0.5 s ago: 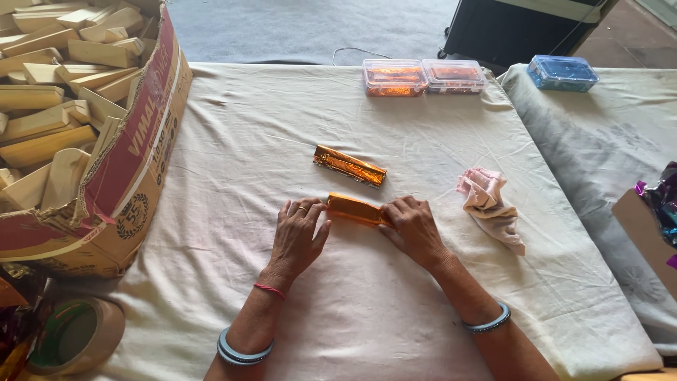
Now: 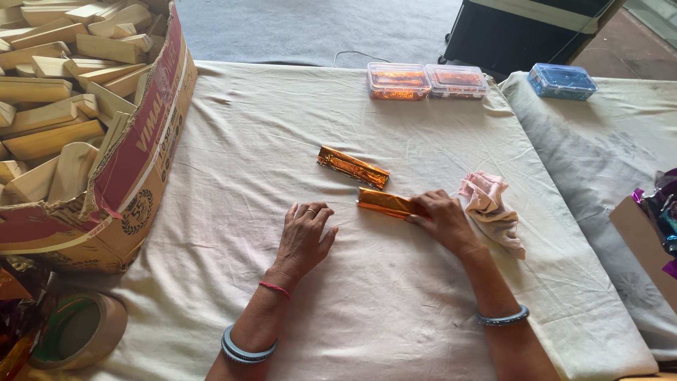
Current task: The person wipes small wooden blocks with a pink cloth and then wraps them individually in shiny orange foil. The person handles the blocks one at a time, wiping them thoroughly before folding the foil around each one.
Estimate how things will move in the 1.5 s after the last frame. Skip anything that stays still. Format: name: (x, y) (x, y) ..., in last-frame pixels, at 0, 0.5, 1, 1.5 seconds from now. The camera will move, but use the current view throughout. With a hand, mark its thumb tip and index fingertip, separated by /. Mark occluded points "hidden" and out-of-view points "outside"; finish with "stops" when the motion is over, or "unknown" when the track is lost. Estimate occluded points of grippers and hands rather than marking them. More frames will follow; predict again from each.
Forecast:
orange foil-wrapped block: (388, 204) (434, 178) (407, 151) (416, 156)
right hand: (408, 219)/(411, 201) (437, 201)/(453, 189) (420, 165)/(426, 151) (407, 206)/(411, 189)

